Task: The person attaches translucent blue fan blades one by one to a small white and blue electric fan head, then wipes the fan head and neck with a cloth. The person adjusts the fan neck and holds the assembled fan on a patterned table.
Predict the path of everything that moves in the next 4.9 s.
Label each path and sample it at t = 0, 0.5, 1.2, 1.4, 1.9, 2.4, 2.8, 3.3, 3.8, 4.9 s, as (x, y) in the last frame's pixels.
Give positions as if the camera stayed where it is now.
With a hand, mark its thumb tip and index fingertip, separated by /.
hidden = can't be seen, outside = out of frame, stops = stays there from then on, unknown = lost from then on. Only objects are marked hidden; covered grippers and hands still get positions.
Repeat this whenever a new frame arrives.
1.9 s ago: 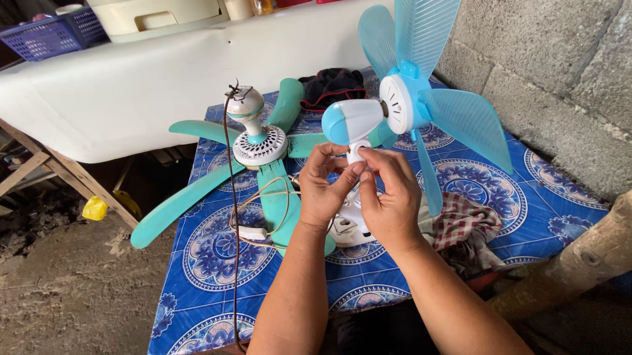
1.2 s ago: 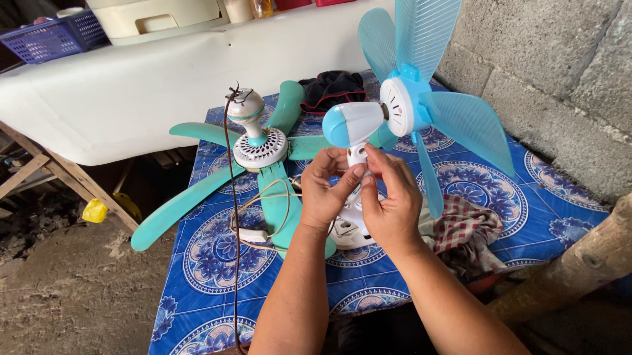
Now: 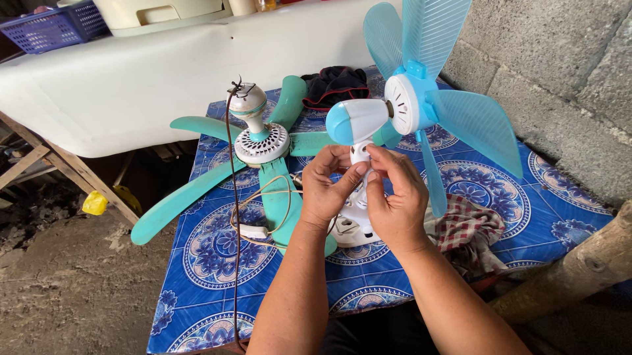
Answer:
white and blue fan with translucent blue blades: (394, 110) (391, 115) (393, 113) (392, 112) (394, 113) (393, 112) (394, 112) (394, 111) (395, 111) (378, 91)
left hand: (365, 167)/(357, 152) (364, 167)/(355, 154) (364, 167)/(356, 153) (364, 167)/(355, 152) (365, 167)/(357, 152) (365, 167)/(355, 152) (365, 166)/(356, 151) (365, 168)/(356, 152) (374, 173)/(365, 151) (359, 148)/(348, 118)
right hand: (375, 173)/(372, 147) (379, 170)/(370, 150) (377, 179)/(364, 155) (377, 179)/(361, 155) (374, 180)/(360, 153) (377, 175)/(371, 146) (374, 178)/(360, 152) (379, 176)/(371, 147) (374, 169)/(376, 152) (355, 138)/(361, 115)

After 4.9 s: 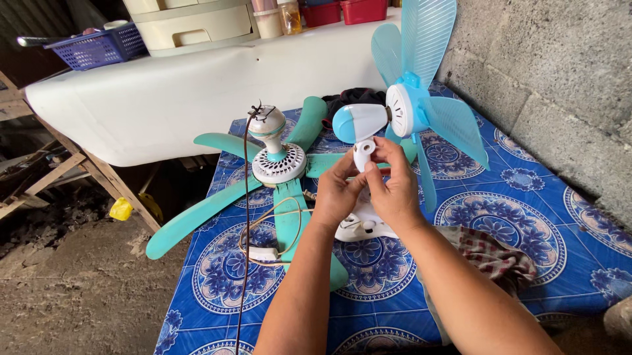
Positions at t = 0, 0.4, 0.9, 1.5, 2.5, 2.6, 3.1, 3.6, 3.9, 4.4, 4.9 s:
left hand: (372, 172)/(361, 142) (370, 186)/(357, 154) (360, 185)/(351, 147) (357, 182)/(350, 151) (363, 184)/(353, 150) (363, 184)/(354, 151) (362, 182)/(352, 152) (363, 183)/(348, 147) (363, 182)/(352, 147) (364, 179)/(347, 150) (365, 180)/(348, 143)
right hand: (367, 163)/(374, 140) (367, 169)/(369, 145) (370, 173)/(367, 156) (371, 174)/(368, 156) (373, 175)/(370, 158) (373, 175)/(370, 158) (374, 171)/(370, 157) (371, 174)/(368, 158) (363, 180)/(373, 147) stops

